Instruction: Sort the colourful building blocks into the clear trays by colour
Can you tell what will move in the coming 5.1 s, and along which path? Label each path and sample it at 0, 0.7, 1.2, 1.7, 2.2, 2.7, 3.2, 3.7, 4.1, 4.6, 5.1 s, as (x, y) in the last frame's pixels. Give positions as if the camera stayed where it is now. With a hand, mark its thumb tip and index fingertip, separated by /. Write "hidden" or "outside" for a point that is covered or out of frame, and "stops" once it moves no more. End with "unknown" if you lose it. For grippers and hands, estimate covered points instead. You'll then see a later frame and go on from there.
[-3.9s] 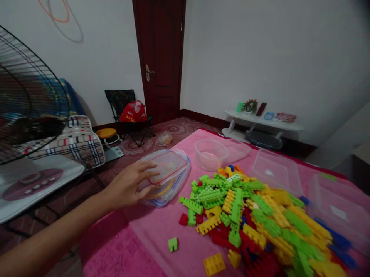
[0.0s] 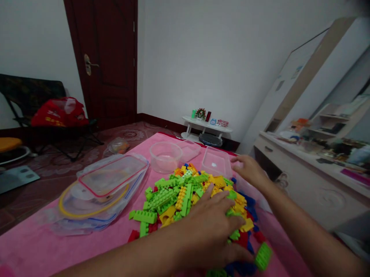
small clear rectangular tray: (190, 152) (192, 149) (195, 148) (196, 150) (197, 150) (197, 152) (197, 152) (197, 152) (193, 153) (193, 155) (198, 159)
left hand: (258, 269)/(250, 226) (202, 155)/(202, 152) (188, 158)/(192, 153) (197, 165)/(198, 162) (202, 169)/(205, 157) (209, 171)/(208, 170) (208, 170)/(210, 159) (166, 166)/(170, 158) (162, 150)/(164, 152) (171, 159)/(173, 159) (194, 216)/(204, 185)
right hand: (235, 171)/(233, 167) (234, 179)/(231, 178) (231, 180)/(231, 173) (234, 183)/(230, 165) (235, 182)/(227, 173) (242, 185)/(245, 188) (241, 189)/(241, 190) (219, 170)/(215, 169) (197, 166)/(192, 164) (200, 169)/(197, 169) (225, 171)/(220, 160)

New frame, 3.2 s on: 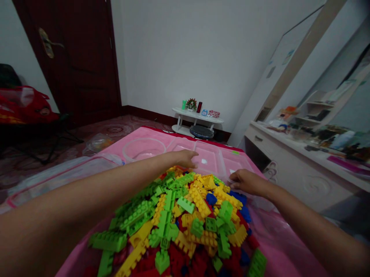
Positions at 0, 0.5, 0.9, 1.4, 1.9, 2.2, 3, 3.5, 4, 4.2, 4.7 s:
small clear rectangular tray: (180, 146) (180, 146) (177, 149) (178, 151) (180, 157) stops
pile of colourful building blocks: (184, 219) (184, 219) (184, 219) (184, 219) (184, 219) (192, 218) (188, 208) (188, 217) (185, 209) (189, 209) (187, 216)
left hand: (196, 167)/(199, 154) (141, 169)/(149, 157) (137, 149)/(141, 150) (150, 158)/(155, 158) (166, 250)/(184, 198) outside (186, 233)/(192, 185) (172, 232)/(187, 185) outside/(168, 206) (161, 262)/(178, 190) outside/(155, 216)
right hand: (233, 186)/(233, 187) (208, 168)/(203, 166) (184, 164)/(179, 161) (187, 167)/(184, 167) (212, 176)/(207, 160) outside/(245, 243) (199, 211)/(204, 179) (214, 214)/(214, 167) (203, 254)/(205, 194) (197, 236)/(198, 192) (211, 230)/(210, 179)

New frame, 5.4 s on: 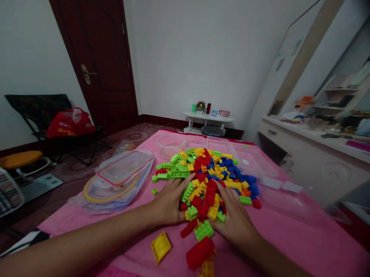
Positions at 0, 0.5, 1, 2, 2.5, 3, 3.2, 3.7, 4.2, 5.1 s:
pile of colourful building blocks: (205, 183) (202, 187) (201, 191) (200, 199) (199, 200) (201, 198) (201, 198) (201, 190) (204, 190) (200, 188)
left hand: (192, 218)/(193, 176) (196, 160)/(200, 157) (208, 161)/(207, 155) (189, 169)/(178, 162) (193, 172)/(191, 159) (204, 174)/(210, 160) (188, 183)/(202, 159) (192, 229)/(206, 187) (188, 178)/(195, 160) (204, 220)/(214, 212)
right hand: (208, 219)/(212, 182) (220, 170)/(216, 167) unknown

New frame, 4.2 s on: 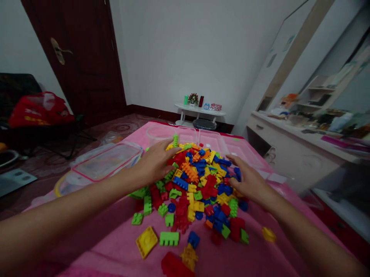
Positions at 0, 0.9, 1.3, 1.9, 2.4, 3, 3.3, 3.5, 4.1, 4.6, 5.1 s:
clear tray with white clips: (276, 187) (276, 187) (276, 187) (276, 187) (276, 187) (276, 187) (276, 187) (276, 187) (276, 187) (283, 185) (251, 174)
pile of colourful building blocks: (194, 183) (190, 180) (189, 179) (189, 177) (190, 179) (194, 172) (194, 171) (193, 172) (192, 184) stops
left hand: (178, 171)/(186, 153) (193, 213)/(203, 204) (190, 209)/(199, 180) (189, 220)/(199, 186) (132, 178)/(139, 158) (115, 181)/(125, 165) (116, 181)/(125, 166) (118, 182)/(125, 167) (197, 158)/(198, 150) (194, 168)/(201, 159) (195, 170)/(201, 160)
right hand: (231, 178)/(224, 156) (235, 172)/(238, 167) (233, 161)/(223, 154) (219, 199)/(230, 175) (128, 247)/(124, 212) (131, 179)/(137, 156) (141, 170)/(145, 160) (155, 167)/(158, 164) (213, 150)/(212, 147) (262, 187)/(265, 188) (240, 174)/(239, 177)

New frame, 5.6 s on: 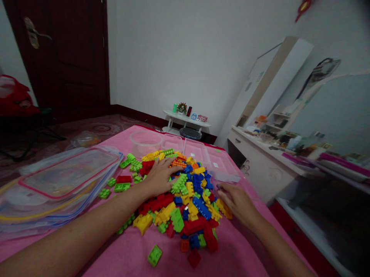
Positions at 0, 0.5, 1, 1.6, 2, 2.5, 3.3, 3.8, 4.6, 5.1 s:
small orange block: hidden hidden hidden hidden (193, 165) hidden hidden (228, 185) stops
long orange block: hidden hidden hidden (179, 164) (179, 164) (180, 164) (200, 158) (234, 191) stops
long studded orange block: hidden hidden hidden hidden hidden (181, 157) (181, 157) (172, 162) (236, 188) (236, 188)
left hand: (179, 179)/(184, 170) (180, 179)/(184, 170) (178, 182)/(185, 169) (178, 164)/(180, 160) (184, 184)/(187, 180) (173, 167)/(176, 165) (182, 160)/(185, 154) (167, 167)/(165, 165) (167, 158)/(167, 158) (177, 174)/(181, 173)
right hand: (220, 192)/(218, 189) (236, 217)/(228, 208) (200, 165)/(196, 163) (209, 167)/(203, 164) (196, 170)/(191, 164) unknown

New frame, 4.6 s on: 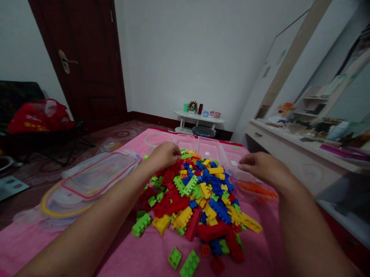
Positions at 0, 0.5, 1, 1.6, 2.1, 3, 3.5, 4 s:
handful of blue blocks: (199, 165) (201, 167) (201, 165) (191, 155) (181, 152) (190, 163) (163, 140) hidden
left hand: (181, 158)/(180, 158) (192, 174)/(197, 173) (194, 171)/(195, 170) (191, 147)/(193, 153) (189, 153)/(186, 158) (195, 148)/(201, 157) (168, 132)/(166, 134) (171, 173)/(177, 171)
right hand: (239, 167)/(240, 166) (217, 174)/(211, 161) (206, 172)/(200, 157) (206, 169)/(204, 166) (203, 180)/(198, 175) (197, 160)/(197, 149) (212, 155)/(209, 154) (211, 168)/(205, 164)

